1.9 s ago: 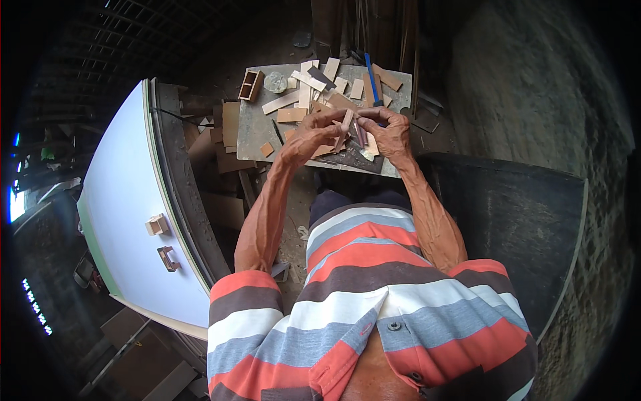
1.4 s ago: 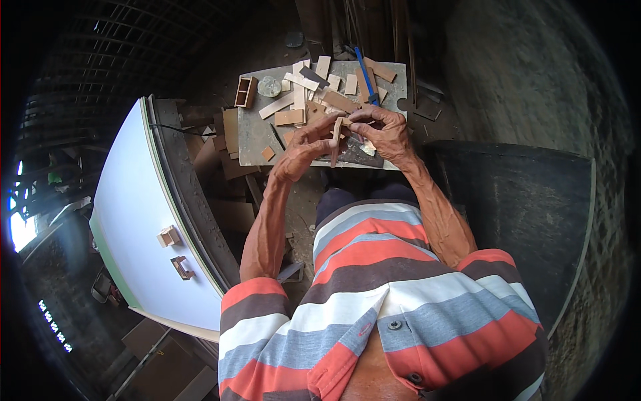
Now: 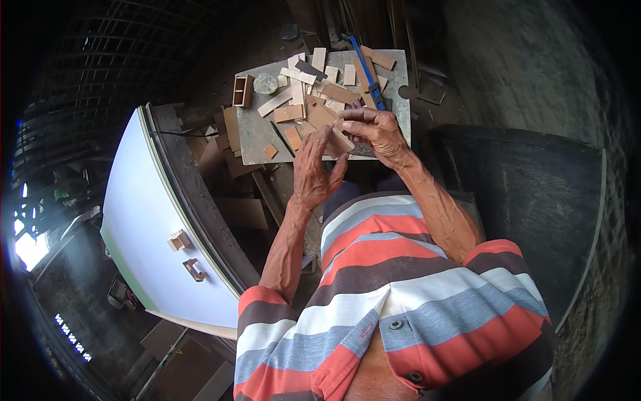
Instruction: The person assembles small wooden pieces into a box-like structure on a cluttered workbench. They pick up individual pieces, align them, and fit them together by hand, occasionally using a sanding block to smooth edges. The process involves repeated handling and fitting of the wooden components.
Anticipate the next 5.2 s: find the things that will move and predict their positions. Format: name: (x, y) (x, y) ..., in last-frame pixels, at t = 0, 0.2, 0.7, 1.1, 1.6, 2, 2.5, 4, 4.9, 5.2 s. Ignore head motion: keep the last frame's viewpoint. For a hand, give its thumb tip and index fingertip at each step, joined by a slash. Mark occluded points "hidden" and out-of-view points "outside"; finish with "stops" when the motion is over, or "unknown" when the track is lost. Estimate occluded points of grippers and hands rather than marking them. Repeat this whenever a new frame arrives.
brown rectangular wooden block: (340, 143) (339, 144) (334, 144) (334, 145) (334, 148) (331, 151) (331, 159) (316, 164) (310, 166) (304, 163)
tiny wooden piece: (340, 124) (338, 124) (338, 122) (335, 128) (333, 132) (331, 134) (330, 145) (318, 152) (327, 145) (326, 144)
left hand: (343, 156)/(329, 125) (344, 157)/(328, 127) (342, 154)/(324, 128) (342, 156)/(324, 130) (342, 157)/(322, 134) (340, 160)/(316, 137) (340, 170)/(321, 146) (326, 172)/(308, 153) (319, 171)/(307, 153) (316, 168)/(301, 151)
right hand: (347, 127)/(341, 116) (344, 127)/(337, 118) (343, 123)/(335, 122) (340, 128)/(335, 125) (338, 133)/(334, 127) (340, 128)/(333, 130) (334, 147)/(332, 142) (320, 153)/(321, 146) (328, 141)/(328, 138) (338, 129)/(336, 118)

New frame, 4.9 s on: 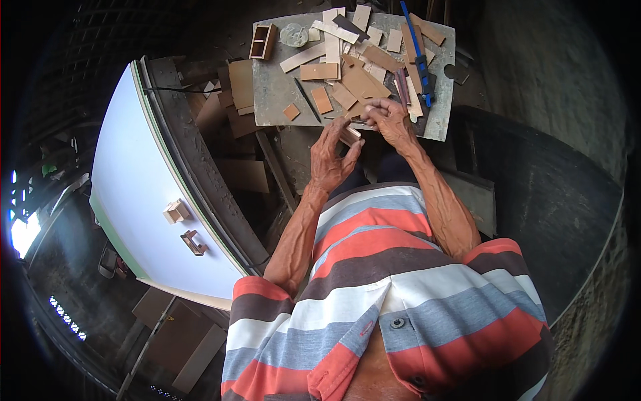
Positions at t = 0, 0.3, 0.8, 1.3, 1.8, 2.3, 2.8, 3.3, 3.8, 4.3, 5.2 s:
brown rectangular wooden block: (350, 135) (343, 131) (338, 133) (354, 131) (361, 132) (360, 132) (358, 132) (357, 133) (353, 132) (356, 129) (375, 136)
tiny wooden piece: (365, 113) (364, 112) (364, 110) (372, 122) (371, 126) (369, 127) (367, 127) (369, 129) (363, 127) (365, 125) (373, 112)
left hand: (359, 143)/(349, 120) (357, 138)/(341, 117) (350, 140)/(335, 118) (364, 140)/(352, 115) (370, 142)/(359, 117) (369, 143)/(357, 118) (368, 143)/(357, 118) (368, 144)/(357, 119) (359, 143)/(351, 117) (363, 140)/(354, 114) (369, 126)/(374, 115)
right hand: (368, 109)/(365, 105) (375, 96)/(374, 84) (369, 108)/(364, 109) (378, 124)/(371, 118) (376, 126)/(370, 122) (377, 126)/(371, 117) (376, 127)/(372, 110) (376, 129)/(370, 112) (371, 126)/(366, 112) (374, 122)/(368, 115) (387, 110)/(377, 105)

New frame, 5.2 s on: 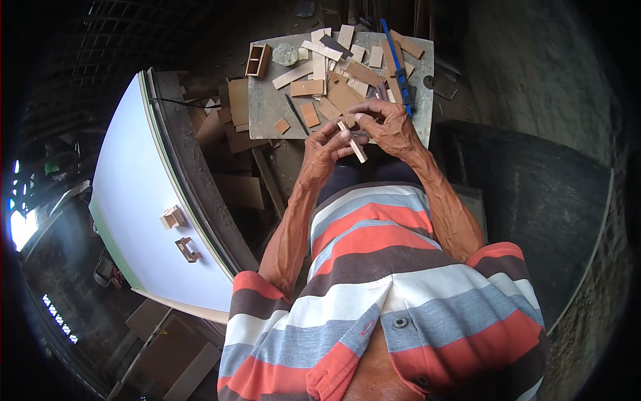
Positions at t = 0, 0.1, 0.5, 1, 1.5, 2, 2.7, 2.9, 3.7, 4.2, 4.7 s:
brown rectangular wooden block: (353, 142) (352, 138) (353, 128) (358, 128) (349, 134) (314, 142) (321, 129) (334, 135) (336, 160) (322, 159) (304, 149)
tiny wooden piece: (350, 119) (361, 108) (363, 102) (365, 107) (358, 112) (351, 97) (332, 95) (340, 99) (371, 125) hidden hidden
left hand: (346, 132)/(352, 123) (343, 126)/(350, 117) (338, 114)/(354, 109) (347, 113)/(362, 108) (342, 121)/(355, 117) (308, 131)/(322, 123) (320, 115)/(333, 104) (329, 117)/(341, 107) (332, 141)/(340, 139) (315, 144)/(325, 143) (315, 143)/(315, 139)
right hand: (362, 116)/(353, 113) (367, 108)/(360, 104) (371, 101)/(364, 96) (370, 104)/(367, 100) (362, 114)/(361, 112) (353, 94)/(357, 91) (332, 98)/(334, 95) (343, 104)/(344, 102) (371, 122)/(372, 118) (364, 92)/(365, 87) (350, 83)/(355, 78)

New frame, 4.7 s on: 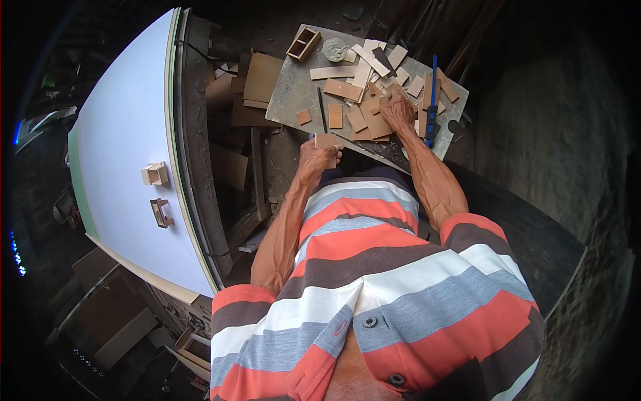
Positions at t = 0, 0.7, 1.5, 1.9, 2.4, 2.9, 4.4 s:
brown rectangular wooden block: (327, 148) (324, 146) (358, 131) (362, 123) (364, 120) (360, 116) (360, 116)
tiny wooden piece: hidden hidden (407, 151) (406, 156) (412, 162) (402, 145) (379, 150)
left hand: (336, 146)/(336, 141) (329, 140)/(332, 137) (360, 128)/(359, 125) (364, 117)/(361, 114) (364, 111)/(361, 105) (398, 141)/(400, 139) (380, 146)/(381, 151)
right hand: (384, 100)/(389, 97) (379, 104)/(385, 102) (404, 155)/(406, 153) (410, 152)/(411, 149) (418, 158)/(419, 156) (408, 144)/(407, 144) (396, 152)/(401, 153)

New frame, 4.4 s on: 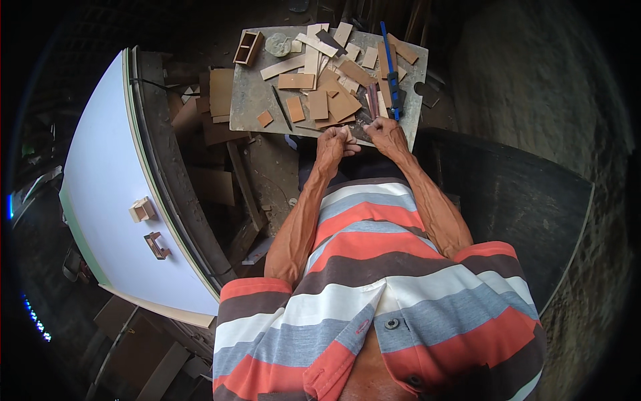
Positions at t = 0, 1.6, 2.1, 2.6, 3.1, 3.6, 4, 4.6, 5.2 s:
tiny wooden piece: (346, 131) (350, 102) (333, 104) (346, 111) (349, 116) (343, 112) (348, 116) (326, 107) (301, 96)
maroon sanding block: (373, 101) (372, 100) (363, 129) (364, 117) (362, 128) (364, 128) (362, 120) (361, 106) (364, 95)
left hand: (345, 128)/(349, 132) (351, 104)/(354, 110) (335, 104)/(335, 112) (347, 112)/(349, 118) (351, 116)/(352, 127) (344, 111)/(346, 120) (349, 114)/(349, 119) (326, 108)/(324, 113) (299, 95)/(299, 100)
right hand: (365, 130)/(370, 129) (383, 110)/(376, 86) (377, 140)/(360, 113) (369, 126)/(365, 100) (363, 135)/(356, 111) (372, 139)/(363, 115) (365, 131)/(361, 109) (364, 111)/(366, 101) (364, 108)/(364, 97)

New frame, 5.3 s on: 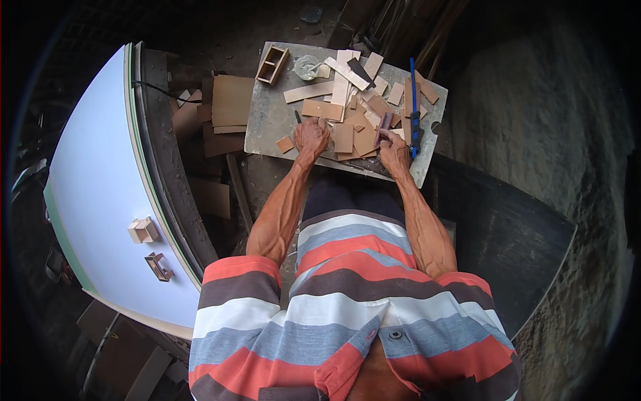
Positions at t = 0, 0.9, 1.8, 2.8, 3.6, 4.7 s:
long pale wooden strip: (340, 86) (339, 87) (338, 89) (371, 123) (399, 176) (336, 194)
left hand: (322, 120)/(318, 126) (325, 129)/(328, 110) (329, 115)/(330, 110) (381, 120)/(375, 113) (419, 153)/(406, 153) (354, 181)/(343, 174)
right hand: (382, 141)/(382, 131) (343, 104)/(361, 93) (352, 109)/(356, 108) (403, 140)/(391, 146) (425, 149)/(419, 151) (368, 164)/(365, 170)

